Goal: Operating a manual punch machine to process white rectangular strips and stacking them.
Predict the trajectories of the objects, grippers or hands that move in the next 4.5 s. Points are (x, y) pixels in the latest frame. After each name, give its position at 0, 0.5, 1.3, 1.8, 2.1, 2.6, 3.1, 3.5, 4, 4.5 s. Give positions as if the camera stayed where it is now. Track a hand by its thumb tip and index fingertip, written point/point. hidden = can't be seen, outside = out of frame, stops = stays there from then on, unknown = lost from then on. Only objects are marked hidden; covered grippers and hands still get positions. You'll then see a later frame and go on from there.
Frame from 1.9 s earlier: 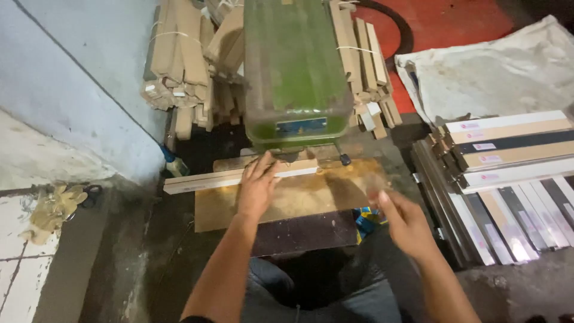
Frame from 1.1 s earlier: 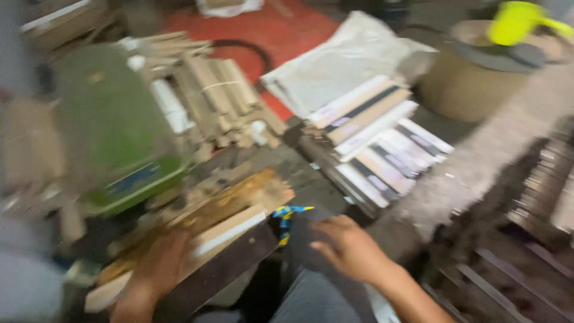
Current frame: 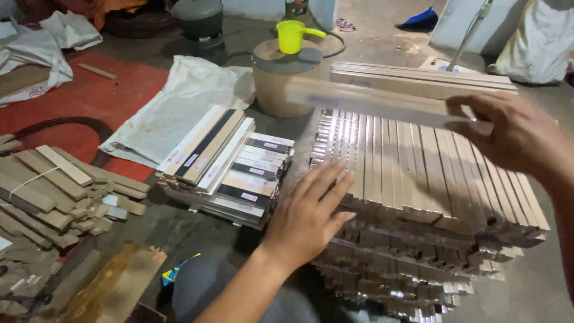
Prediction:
white and tan strip bundle: (390, 105) (408, 97) (397, 93) (356, 90) (356, 90) hidden hidden hidden hidden hidden
white strip bundle with pink logo: (228, 153) (228, 153) (228, 153) (228, 153) (228, 153) (228, 153) (231, 152) (231, 151) (193, 196) (133, 308)
left hand: (353, 215)/(354, 175) (361, 215)/(364, 184) (357, 211)/(362, 182) (321, 207)/(314, 176) (222, 205)/(217, 197) (203, 219)/(199, 217) (202, 218)/(201, 218) (200, 218)/(198, 219) (163, 273)/(171, 264) outside
right hand: (451, 125)/(448, 102) (454, 109)/(454, 92) (445, 105)/(457, 91) (320, 237)/(310, 201) (246, 232)/(247, 229) (204, 197)/(222, 175) (211, 194)/(226, 178) (211, 177)/(221, 183) (175, 270)/(177, 265) (160, 236)/(187, 209)

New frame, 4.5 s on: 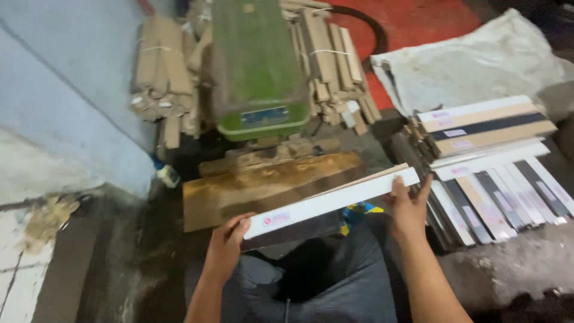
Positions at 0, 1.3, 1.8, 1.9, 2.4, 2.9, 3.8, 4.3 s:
white strip bundle with pink logo: (330, 201) (274, 166) (273, 167) (273, 167) (273, 165) (273, 166) (273, 167) (265, 166)
left hand: (248, 219)/(259, 219) (209, 181)/(209, 189) (208, 180)/(205, 185) (207, 180)/(205, 184) (209, 183)/(206, 185) (208, 183)/(205, 186) (265, 177)/(259, 167) (261, 178)/(258, 166)
right hand: (400, 179)/(430, 176) (338, 158)/(339, 160) (344, 157)/(341, 162) (344, 157)/(342, 158) (343, 157)/(343, 157) (342, 159)/(340, 159) (344, 158)/(344, 159) (330, 138)/(322, 155)

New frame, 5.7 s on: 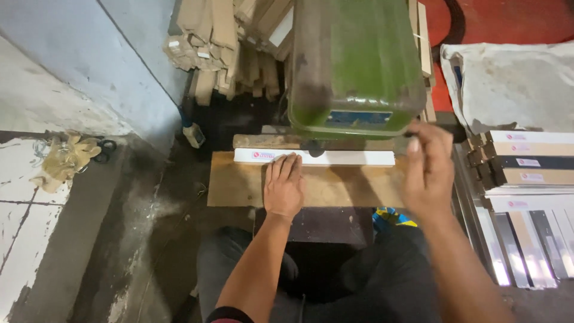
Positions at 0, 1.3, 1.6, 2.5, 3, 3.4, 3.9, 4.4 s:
white strip bundle with pink logo: (314, 158) (317, 158) (316, 158) (317, 157) (344, 159) (351, 157) stops
machine lever with black knobs: (409, 134) (427, 105) (417, 80) (378, 157) (378, 157) (378, 157) (378, 157) (380, 148)
left hand: (301, 175)/(300, 156) (303, 174)/(308, 158) (303, 175)/(308, 159) (242, 160)/(234, 160) (264, 160)/(264, 162) (271, 157)/(271, 158) (286, 165)/(284, 151) (305, 175)/(305, 158)
right hand: (415, 142)/(405, 126) (429, 104)/(424, 100) (407, 80)/(402, 68) (391, 162)/(392, 164) (423, 163)/(421, 166) (432, 163)/(431, 164) (428, 152)/(426, 153) (366, 140)/(362, 147)

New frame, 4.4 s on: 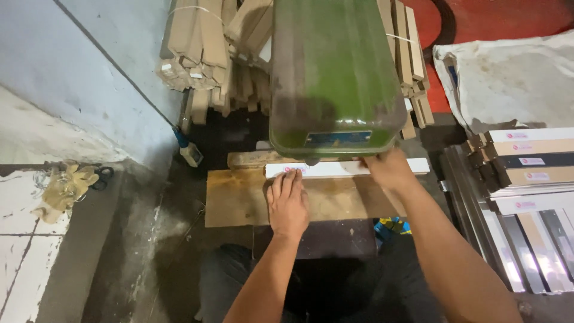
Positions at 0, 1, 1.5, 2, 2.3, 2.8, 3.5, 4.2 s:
white strip bundle with pink logo: (347, 169) (347, 169) (347, 170) (347, 170) (346, 169) (346, 169) (348, 169) (381, 168)
machine lever with black knobs: (377, 157) (397, 139) (387, 151) (388, 146) (400, 118) (393, 96) (369, 166) (369, 166)
left hand: (301, 190)/(300, 172) (302, 190)/(301, 170) (305, 190)/(305, 171) (306, 191)/(305, 173) (307, 189)/(306, 174) (307, 190)/(306, 174) (266, 174)/(259, 174) (300, 171)/(299, 171)
right hand: (359, 152)/(357, 158) (401, 152)/(397, 135) (397, 170)/(388, 153) (395, 156)/(389, 148) (403, 124)/(406, 111) (370, 100)/(385, 69) (425, 167)/(427, 168) (461, 168)/(456, 171)

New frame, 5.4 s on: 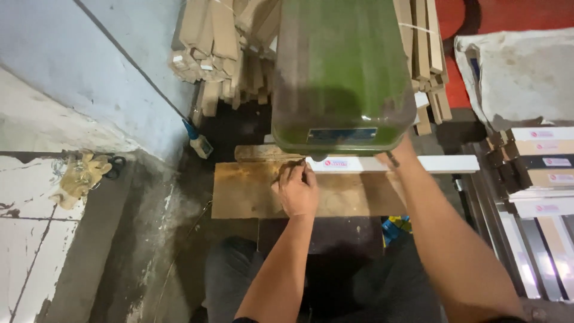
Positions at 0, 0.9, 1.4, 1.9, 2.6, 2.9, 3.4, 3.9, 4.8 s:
white strip bundle with pink logo: (392, 164) (392, 164) (394, 167) (392, 169) (395, 167) (395, 168) (393, 168) (338, 175) (282, 165)
machine lever with black knobs: (393, 159) (408, 129) (398, 150) (402, 143) (410, 71) (384, 158) (383, 163) stops
left hand: (306, 167)/(305, 168) (307, 165)/(306, 166) (307, 164)/(307, 165) (308, 164)/(306, 168) (307, 166)/(309, 169) (308, 166)/(309, 168) (307, 167)/(309, 170) (252, 180)/(253, 179) (202, 171)/(202, 169)
right hand: (363, 126)/(358, 131) (411, 148)/(411, 124) (404, 170)/(397, 150) (406, 151)/(399, 141) (408, 64)/(403, 56) (384, 130)/(378, 118) (489, 171)/(491, 173) (428, 187)/(426, 182) (365, 170)/(364, 166)

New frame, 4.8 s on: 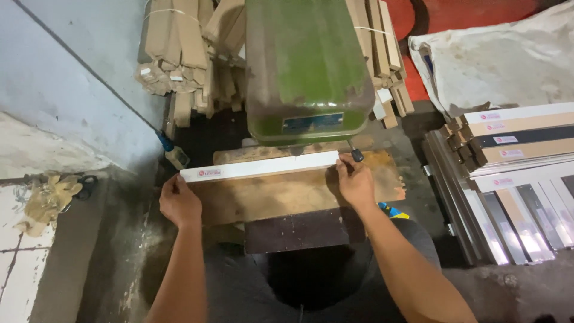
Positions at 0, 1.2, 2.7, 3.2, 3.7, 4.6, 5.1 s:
white strip bundle with pink logo: (260, 167) (258, 165) (260, 167) (261, 167) (258, 167) (228, 173) (225, 170)
machine lever with black knobs: (356, 153) hidden (367, 133) (377, 75) (357, 153) stops
left hand: (180, 180)/(179, 179) (283, 179)/(283, 163) (289, 183)/(288, 163) (289, 183)/(288, 164) (287, 180)/(287, 165) (153, 191)/(143, 191) (150, 187)/(136, 185)
right hand: (339, 163)/(339, 160) (338, 80)/(334, 87) (371, 140)/(365, 130) (366, 69)/(364, 60) (355, 152)/(350, 156) (304, 165)/(306, 166) (306, 164)/(306, 165)

